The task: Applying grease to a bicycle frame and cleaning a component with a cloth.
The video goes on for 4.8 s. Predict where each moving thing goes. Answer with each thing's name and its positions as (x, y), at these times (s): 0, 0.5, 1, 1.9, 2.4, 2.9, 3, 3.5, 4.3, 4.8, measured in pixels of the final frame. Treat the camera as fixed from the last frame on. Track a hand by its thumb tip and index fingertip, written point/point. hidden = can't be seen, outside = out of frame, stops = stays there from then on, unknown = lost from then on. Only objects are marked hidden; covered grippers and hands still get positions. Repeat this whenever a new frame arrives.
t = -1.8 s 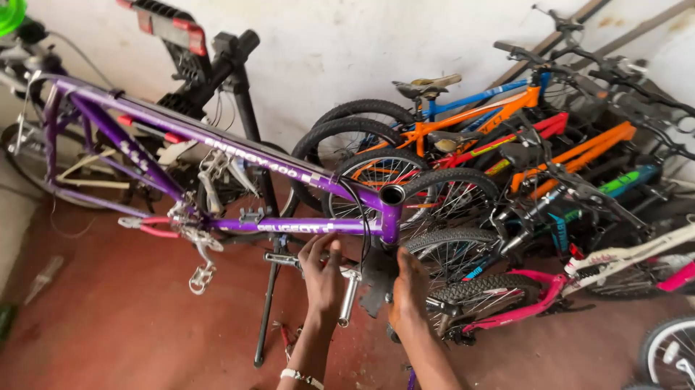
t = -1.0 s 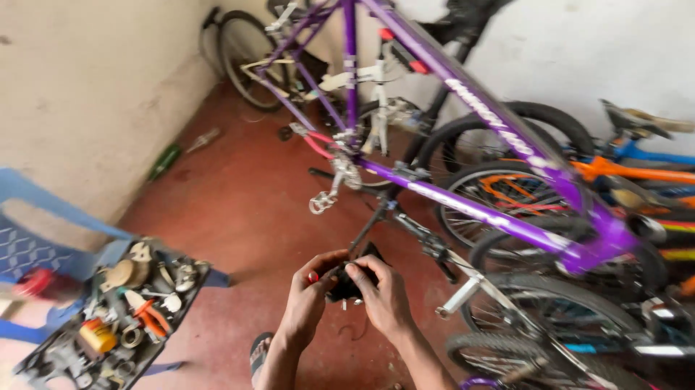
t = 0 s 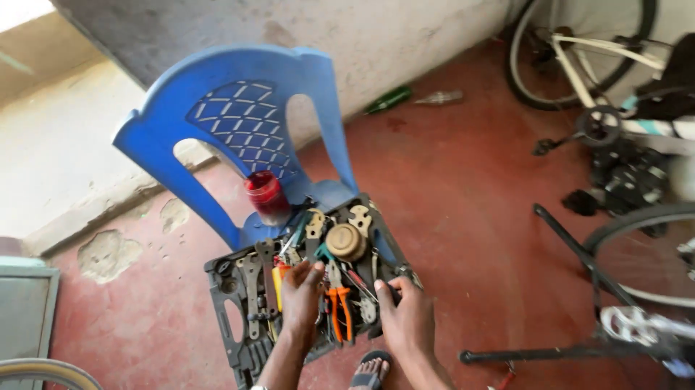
red grease jar: (267, 197) (312, 197) (362, 263) (374, 319) (345, 298) (322, 247) (331, 241) (345, 239) (342, 239) (353, 243)
black cloth: (393, 296) (375, 301) (403, 317) (361, 276) hidden hidden hidden hidden (356, 277) (369, 284)
left hand: (317, 266)/(308, 265) (349, 213)/(310, 190) (381, 306)/(348, 237) (408, 376)/(358, 281) (272, 276)/(340, 283) (290, 219)/(318, 216) (299, 211)/(326, 204) (316, 201)/(344, 202) (318, 205)/(339, 203) (328, 210)/(348, 209)
right hand: (381, 286)/(389, 295) (341, 245)/(350, 229) (411, 286)/(399, 276) (353, 383)/(401, 287) (330, 336)/(357, 259) (307, 301)/(330, 259) (298, 299)/(332, 250) (313, 280)/(335, 263) (487, 173)/(465, 168) (482, 182)/(459, 174)

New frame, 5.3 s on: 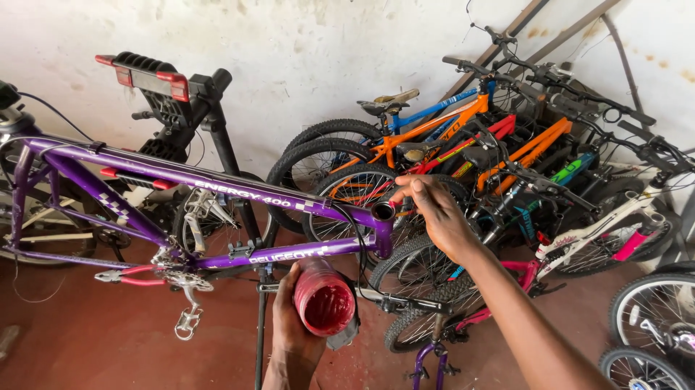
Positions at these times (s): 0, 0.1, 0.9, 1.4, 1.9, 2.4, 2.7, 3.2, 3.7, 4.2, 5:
black cloth: (343, 334) (344, 336) (344, 337) (342, 336) (340, 337) (336, 337) (334, 336) (329, 337) (329, 339) (326, 337) (332, 329)
left hand: (293, 271)/(311, 262) (293, 272)/(313, 263) (295, 274)/(315, 266) (293, 273)/(312, 266) (293, 272)/(309, 267) (288, 273)/(305, 265) (287, 271)/(305, 262) (283, 272)/(302, 264) (285, 272)/(303, 264) (282, 271)/(301, 264) (291, 257)/(316, 249)
right hand: (418, 186)/(395, 186) (415, 188)/(396, 196) (400, 203)/(389, 213) (415, 209)/(391, 208) (411, 210)/(384, 213) (396, 192)/(381, 213) (393, 196)/(379, 218) (401, 212)/(400, 197) (393, 214)/(384, 218) (412, 215)/(413, 189) (396, 212)/(405, 189)

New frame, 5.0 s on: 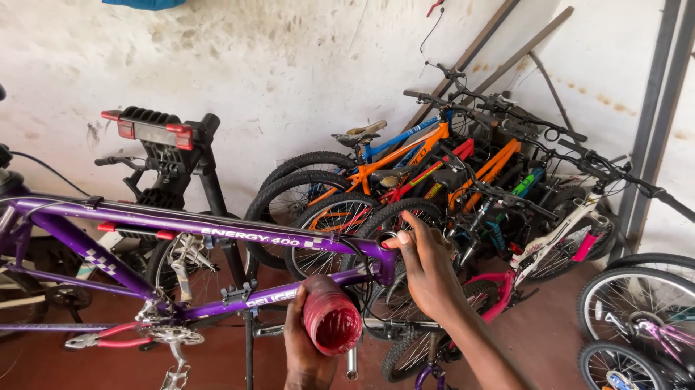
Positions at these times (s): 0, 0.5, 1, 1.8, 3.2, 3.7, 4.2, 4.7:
red grease jar: (331, 316) (335, 318) (333, 318) (331, 321) (338, 302) stops
black cloth: (346, 360) (349, 355) (346, 355) (346, 358) (360, 337) (359, 337) (360, 333) (351, 334)
left hand: (298, 293)/(320, 281) (303, 293)/(327, 286) (302, 291)/(326, 285) (301, 296)/(320, 287) (313, 273)/(327, 270) (315, 269)/(327, 272) stops
right hand: (401, 238)/(403, 215) (402, 246)/(402, 214) (387, 267)/(394, 228) (416, 239)/(415, 202) (430, 217)/(403, 218) (424, 229)/(404, 214) (430, 236)/(403, 225) (399, 266)/(396, 229)

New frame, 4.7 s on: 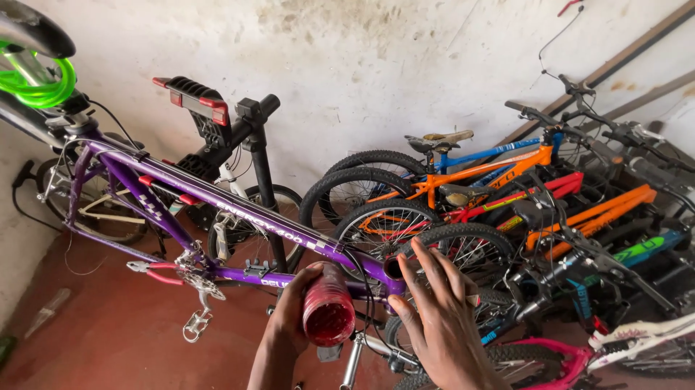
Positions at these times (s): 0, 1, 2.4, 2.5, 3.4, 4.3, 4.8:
black cloth: (329, 352) (314, 347) (312, 349) (315, 348) (319, 347) (312, 361) (314, 360)
left hand: (313, 266)/(332, 276) (313, 263)/(329, 268) (307, 265)/(325, 267) (305, 265)/(323, 268) (303, 266)/(320, 269) (297, 278)/(312, 279) (303, 275)/(320, 274)
right hand: (390, 303)/(401, 260) (361, 294)/(401, 252) (392, 314)/(396, 280) (371, 335)/(378, 295) (352, 354)/(348, 327) (422, 333)/(408, 326) (430, 301)/(404, 310)

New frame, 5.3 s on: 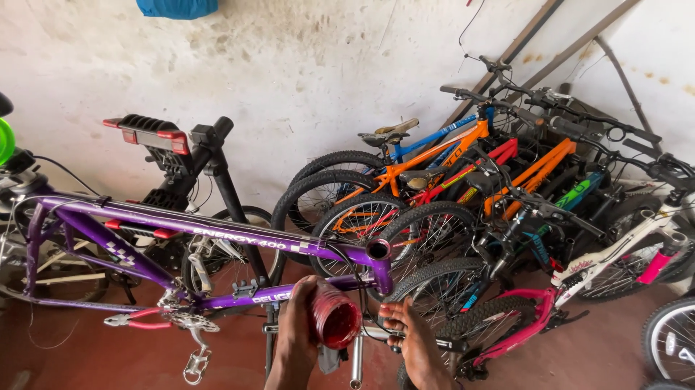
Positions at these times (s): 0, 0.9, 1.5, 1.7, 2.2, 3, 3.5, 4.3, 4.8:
red grease jar: (333, 315) (331, 312) (328, 309) (327, 310) (327, 310) (326, 315) (321, 317) stops
black cloth: (330, 359) (324, 355) (323, 353) (324, 351) (325, 350) (320, 355) (317, 356) (313, 358) (312, 360)
left hand: (307, 280)/(321, 276) (310, 274)/(323, 273) (307, 273)/(320, 271) (307, 271)/(323, 272) (309, 271)/(324, 272) (315, 273)/(327, 271) (318, 274)/(332, 280) (314, 274)/(328, 284) (328, 303)/(326, 275)
right hand: (414, 301)/(383, 308) (416, 298)/(377, 296) (425, 281)/(399, 296) (424, 287)/(391, 295) (421, 294)/(391, 301) (414, 278)/(392, 294) stops

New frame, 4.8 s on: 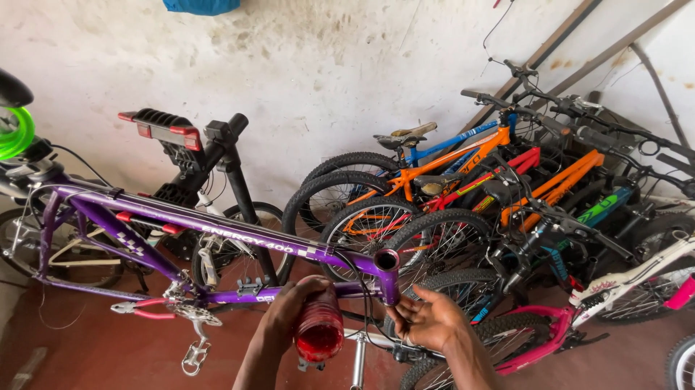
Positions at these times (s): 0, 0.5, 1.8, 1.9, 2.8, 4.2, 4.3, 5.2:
red grease jar: (318, 324) (316, 324) (329, 309) (331, 306) (328, 300) (327, 309) stops
black cloth: (311, 365) (307, 364) (319, 352) (315, 349) stops
left hand: (330, 308)/(330, 280) (317, 277)/(330, 289) (321, 263)/(334, 285) (320, 261)/(331, 285) (304, 266)/(322, 271) (313, 267)/(324, 277) stops
right hand: (417, 288)/(400, 297) (421, 295)/(392, 297) (337, 353)/(343, 318) (328, 343)/(328, 309) (337, 350)/(345, 315) (425, 312)/(402, 312) (423, 309)/(401, 308) (428, 305)/(404, 302)

